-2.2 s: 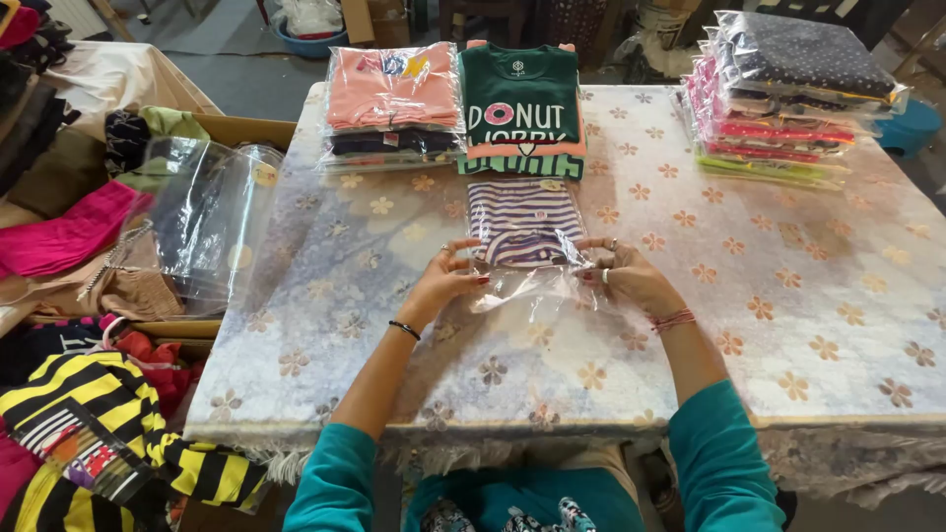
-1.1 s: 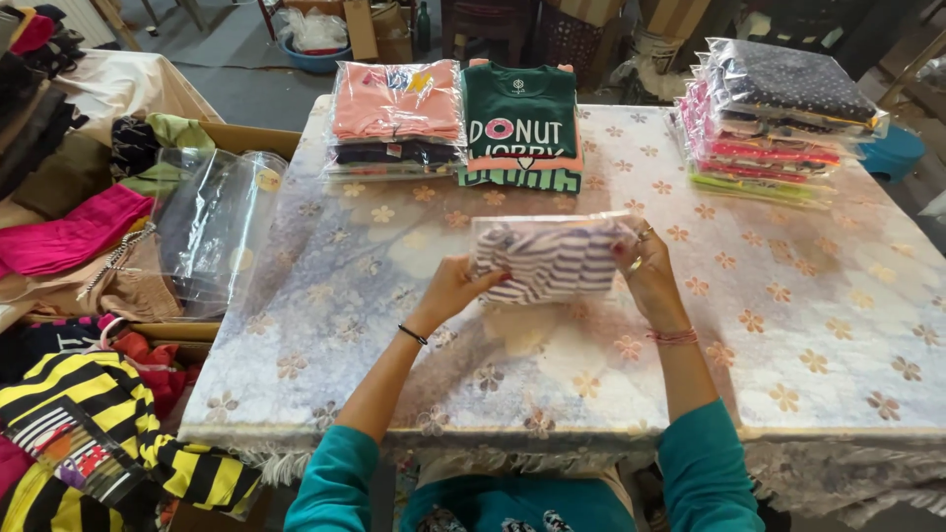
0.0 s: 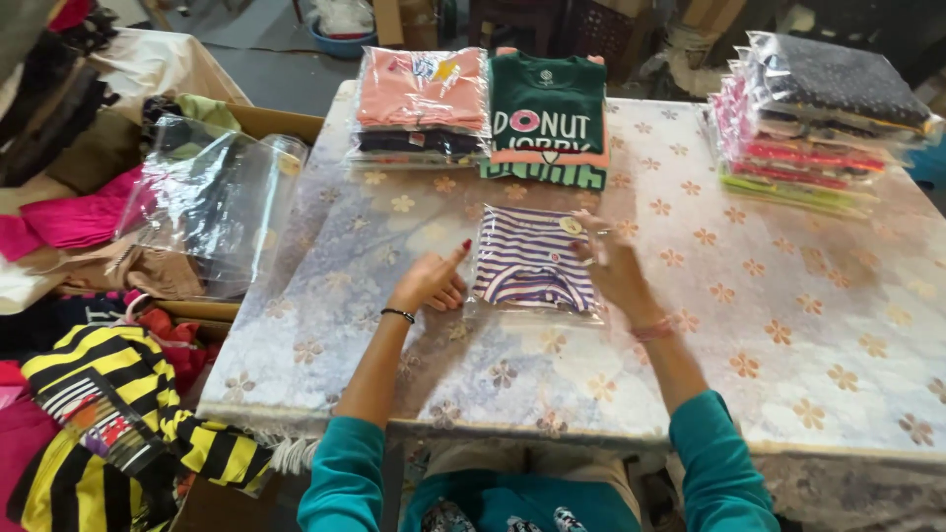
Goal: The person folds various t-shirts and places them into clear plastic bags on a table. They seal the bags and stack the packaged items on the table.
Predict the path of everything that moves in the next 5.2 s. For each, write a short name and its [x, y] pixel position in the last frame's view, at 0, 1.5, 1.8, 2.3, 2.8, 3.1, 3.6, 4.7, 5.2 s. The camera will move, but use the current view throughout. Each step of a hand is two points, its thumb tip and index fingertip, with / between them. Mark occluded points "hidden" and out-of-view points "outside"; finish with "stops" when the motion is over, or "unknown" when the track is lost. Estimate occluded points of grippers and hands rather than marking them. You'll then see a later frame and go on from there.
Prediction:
bagged purple and white striped t-shirt: [535, 262] [527, 272] [523, 270] [520, 240] outside [398, 57] [415, 70] stops
clear plastic bag: hidden hidden hidden hidden hidden hidden [236, 195] [518, 233] [508, 289]
left hand: [464, 245]/[457, 290] [481, 259]/[465, 234] [472, 259]/[484, 245] [478, 230]/[482, 220] [445, 216]/[431, 203] [439, 214]/[424, 197] [311, 191]/[263, 171] [462, 201]/[442, 182] [431, 221]/[429, 226]
right hand: [584, 242]/[579, 215] [490, 236]/[500, 199] [550, 276]/[563, 229] [559, 274]/[532, 241] [444, 24]/[441, 3] [409, 98]/[390, 69] [467, 218]/[466, 178] [589, 259]/[597, 265] [579, 296]/[573, 301]

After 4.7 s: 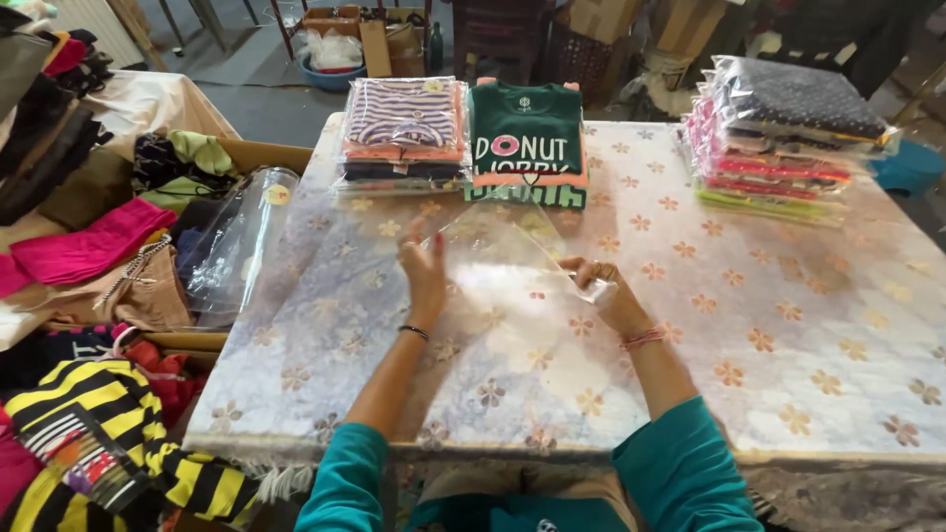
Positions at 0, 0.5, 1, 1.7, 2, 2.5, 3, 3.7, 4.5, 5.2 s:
clear plastic bag: [503, 266] [495, 320] [472, 289] [471, 315] [468, 301] [458, 297] stops
green Donut t-shirt with peach layer: [526, 133] [526, 133] [526, 133] [526, 133] [526, 133] [528, 118] [530, 124] [530, 139] [653, 240] [667, 239]
left hand: [448, 238]/[428, 221] [419, 257]/[417, 262] [393, 256]/[367, 233] [565, 341]/[559, 285] [567, 328]/[569, 276] [561, 331]/[563, 277] [565, 333]/[566, 279] stops
right hand: [571, 289]/[578, 294] [562, 324]/[557, 329] [580, 291]/[569, 290] [567, 267]/[563, 259] [520, 199]/[517, 150] [536, 117]/[534, 121] [543, 140]/[536, 137] [575, 182]/[567, 153] [729, 258]/[712, 242] [680, 209]/[707, 209]

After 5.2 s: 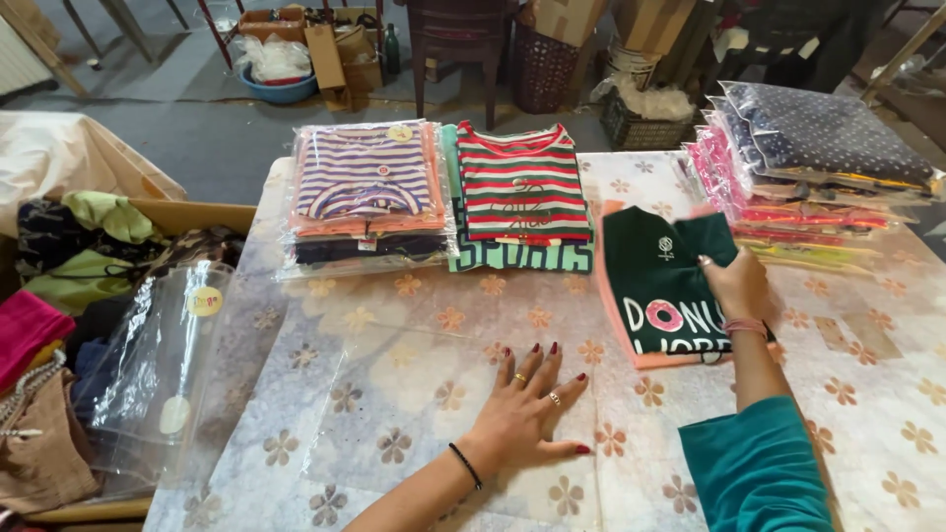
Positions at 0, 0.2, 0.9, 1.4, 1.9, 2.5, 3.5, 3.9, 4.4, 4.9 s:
clear plastic bag: [451, 414] [451, 414] [451, 414] [451, 414] [451, 414] [451, 414] [440, 437] [430, 428] [421, 406] [423, 403]
green Donut t-shirt with peach layer: [673, 285] [680, 288] [693, 290] stops
red, green and white striped t-shirt: [522, 183] [522, 183] [524, 173] [545, 330] [548, 334] [529, 336] [640, 397] [635, 397] [560, 460] [563, 464]
left hand: [585, 452]/[583, 376] [584, 452]/[582, 377] [581, 442]/[576, 423] [499, 351]/[496, 336] [489, 346]/[464, 331] [497, 347]/[482, 301] [585, 483]/[535, 398] [530, 423]/[517, 417] [482, 367]/[504, 364] [477, 370]/[502, 359]
right hand: [692, 257]/[721, 257] [661, 243]/[694, 223] [553, 216]/[543, 210] [568, 422]/[549, 396] [624, 381]/[592, 349] [528, 328]/[514, 325] [635, 398]/[630, 382] [652, 381]/[646, 363] [599, 459]/[583, 446] [583, 480]/[552, 466]

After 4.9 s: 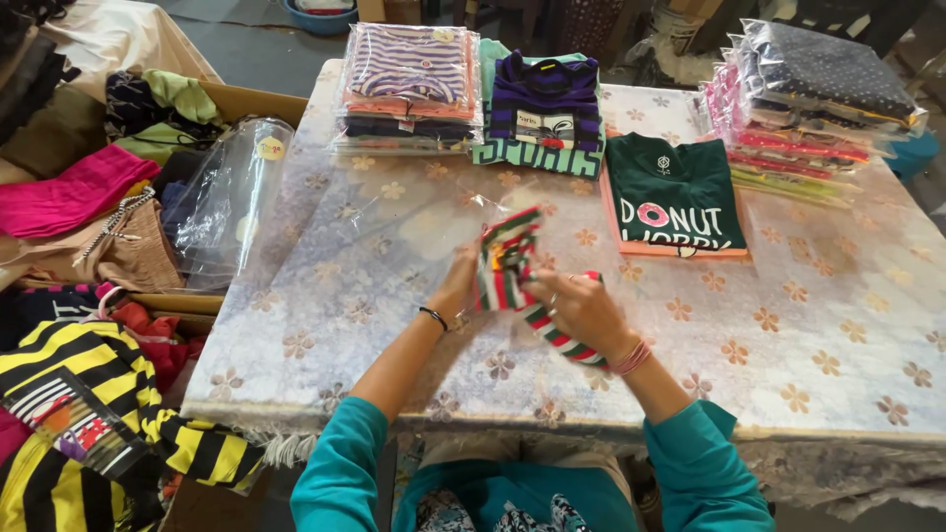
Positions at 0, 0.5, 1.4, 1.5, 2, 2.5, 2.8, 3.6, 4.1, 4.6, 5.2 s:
clear plastic bag: [436, 254] [451, 255] [455, 246] [462, 243] [487, 232] [477, 197] [462, 183] [536, 243] [542, 269] [542, 271] [538, 263]
red, green and white striped t-shirt: [540, 293] [552, 302] [549, 298] [558, 311] [523, 306] [486, 267] [496, 273] [535, 281] [546, 283] [542, 285] [535, 273]
left hand: [482, 236]/[504, 235] [514, 262]/[526, 230] [490, 245]/[513, 240] [485, 245]/[507, 242] [543, 281]/[565, 275] [545, 302]/[548, 275] [413, 214]/[408, 205] [515, 258]/[526, 252] [497, 235]/[506, 254] [491, 237]/[498, 251] [501, 272]/[497, 240]
right hand: [552, 296]/[529, 279] [558, 293]/[535, 272] [570, 297]/[532, 265] [571, 303]/[536, 275] [519, 295]/[519, 286] [508, 266]/[506, 237] [516, 253]/[510, 221] [529, 253]/[534, 219] [563, 274]/[549, 241] [577, 289]/[557, 251] [565, 285]/[549, 257]

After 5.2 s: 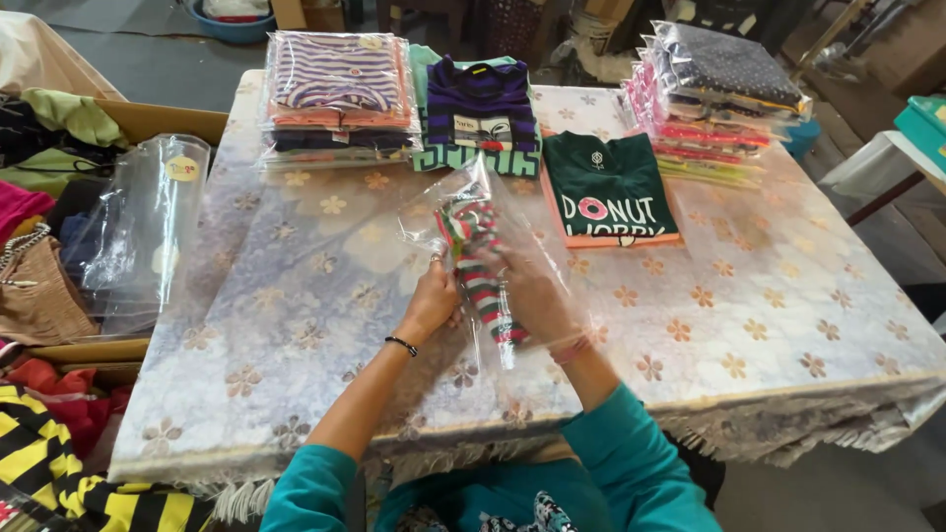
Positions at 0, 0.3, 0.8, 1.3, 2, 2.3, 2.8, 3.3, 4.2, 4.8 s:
clear plastic bag: [485, 263] [490, 268] [489, 259] [492, 270] [488, 267] [479, 272] [475, 272] [467, 282] [462, 293] [457, 285]
red, green and white striped t-shirt: [483, 273] [494, 268] [486, 261] [489, 274] [486, 274] [478, 275] [472, 279] [463, 285] [455, 275] [451, 274]
left hand: [450, 276]/[443, 245] [455, 272]/[445, 244] [459, 271]/[435, 245] [457, 274]/[446, 242] [456, 265]/[430, 236] [456, 262]/[414, 229] [456, 259]/[415, 227] [386, 229]/[428, 230] [537, 360]/[524, 289] [524, 371]/[545, 318]
right hand: [514, 282]/[496, 256] [524, 271]/[513, 254] [502, 266]/[503, 258] [486, 237]/[498, 218] [475, 243]/[480, 236] [479, 222]/[470, 223] [468, 218]/[475, 216] [438, 290]/[426, 258] [425, 291]/[405, 253] [421, 274]/[389, 243]

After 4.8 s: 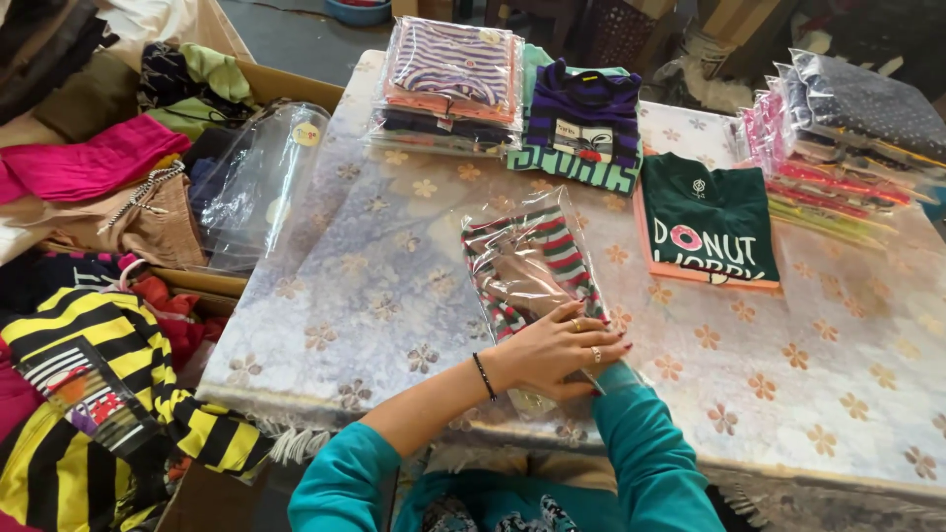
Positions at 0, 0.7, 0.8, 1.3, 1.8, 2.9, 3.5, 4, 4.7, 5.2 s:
clear plastic bag: [535, 288] [532, 286] [536, 287] [542, 291] [542, 296] [551, 292] [553, 296] [564, 297] [566, 288] [567, 306]
red, green and white striped t-shirt: [529, 276] [528, 275] [532, 276] [535, 281] [534, 278] [545, 280] [547, 285] [556, 282] [565, 281] [561, 290]
left hand: [588, 390]/[622, 341] [607, 386]/[639, 378] [610, 390]/[643, 384] [619, 391]/[650, 381] [621, 424]/[653, 364] [487, 248]/[485, 220] [493, 248]/[487, 219] [494, 246]/[491, 218] [503, 250]/[500, 219] [557, 298]/[559, 249]
right hand: [500, 270]/[475, 233] [476, 275]/[466, 238] [477, 271]/[465, 236] [477, 260]/[476, 236] [513, 282]/[526, 231] [556, 339]/[572, 295] [565, 340]/[546, 313] [572, 338]/[584, 307] [548, 376]/[538, 341] [579, 363]/[601, 339]

